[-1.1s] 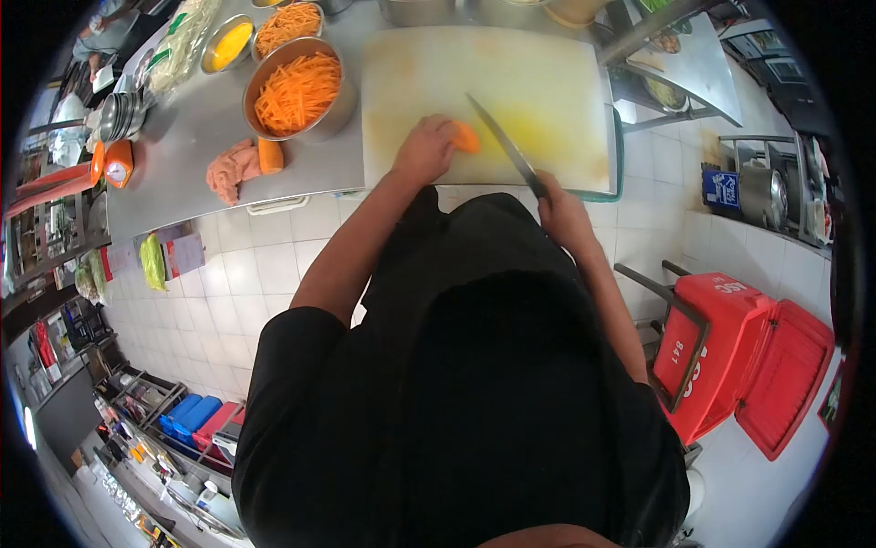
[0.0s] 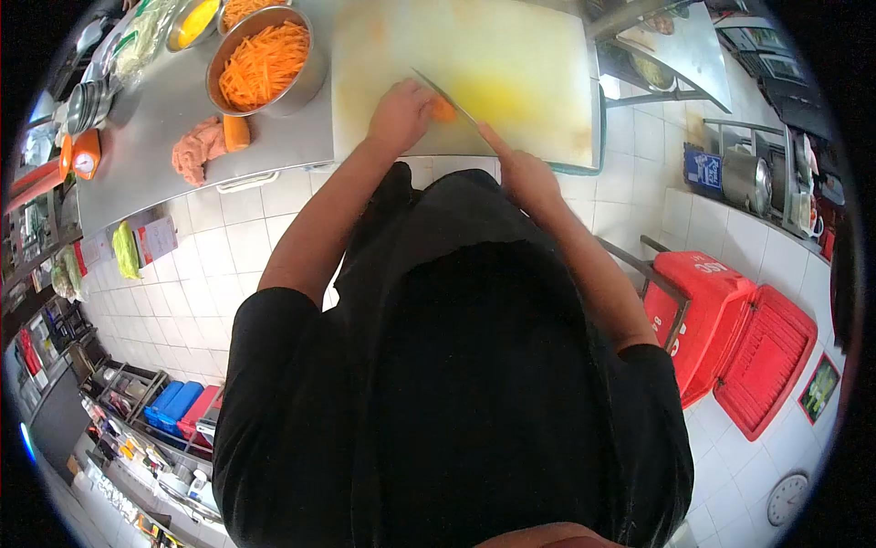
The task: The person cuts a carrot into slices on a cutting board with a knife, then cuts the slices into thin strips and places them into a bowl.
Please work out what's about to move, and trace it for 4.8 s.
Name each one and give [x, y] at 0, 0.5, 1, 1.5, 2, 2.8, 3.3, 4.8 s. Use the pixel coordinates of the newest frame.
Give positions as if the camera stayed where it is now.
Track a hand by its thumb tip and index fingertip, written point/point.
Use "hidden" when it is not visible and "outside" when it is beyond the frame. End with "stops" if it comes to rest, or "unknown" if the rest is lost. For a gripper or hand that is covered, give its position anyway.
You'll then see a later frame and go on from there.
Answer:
chef's knife with black handle: [467, 116] [471, 123] [469, 118] [464, 117] [458, 113] [458, 116] [453, 118] [450, 125]
left hand: [427, 104]/[431, 96] [428, 105]/[433, 99] [425, 107]/[432, 98] [425, 105]/[429, 99] [425, 106]/[427, 99] [426, 107]/[425, 101] [424, 109]/[424, 106] [420, 111]/[418, 111]

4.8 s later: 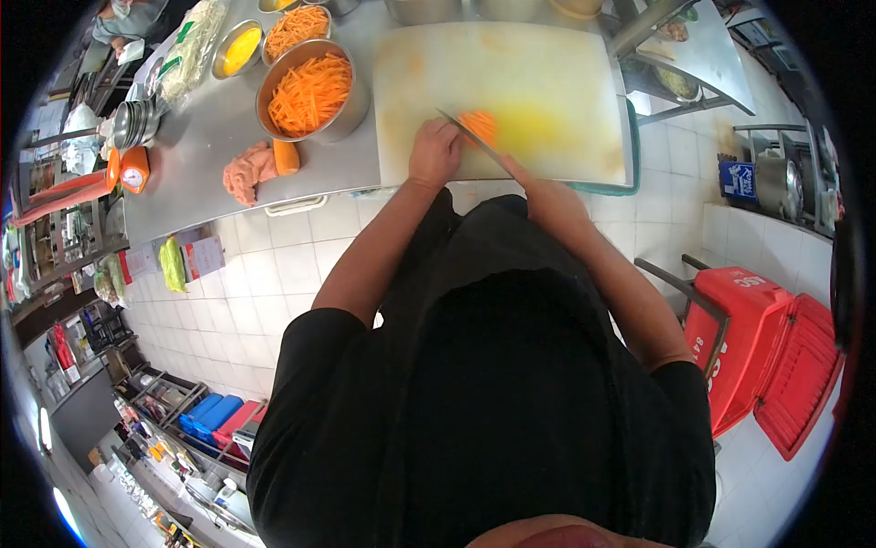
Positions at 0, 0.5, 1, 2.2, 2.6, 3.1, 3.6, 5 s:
chef's knife with black handle: [487, 149] [501, 142] [489, 156] [396, 100] [406, 121] [528, 167] [498, 168] [517, 166]
left hand: [459, 137]/[457, 138] [458, 137]/[458, 134] [457, 140]/[457, 139] [390, 137]/[388, 97] [310, 119]/[306, 88] [445, 135]/[474, 113] [467, 134]/[491, 119] [362, 131]/[361, 107]
right hand: [533, 197]/[506, 152] [540, 191]/[524, 150] [530, 204]/[512, 164] [451, 147]/[447, 103] [467, 160]/[457, 118] [533, 223]/[539, 195] [501, 207]/[510, 180] [526, 189]/[530, 164]

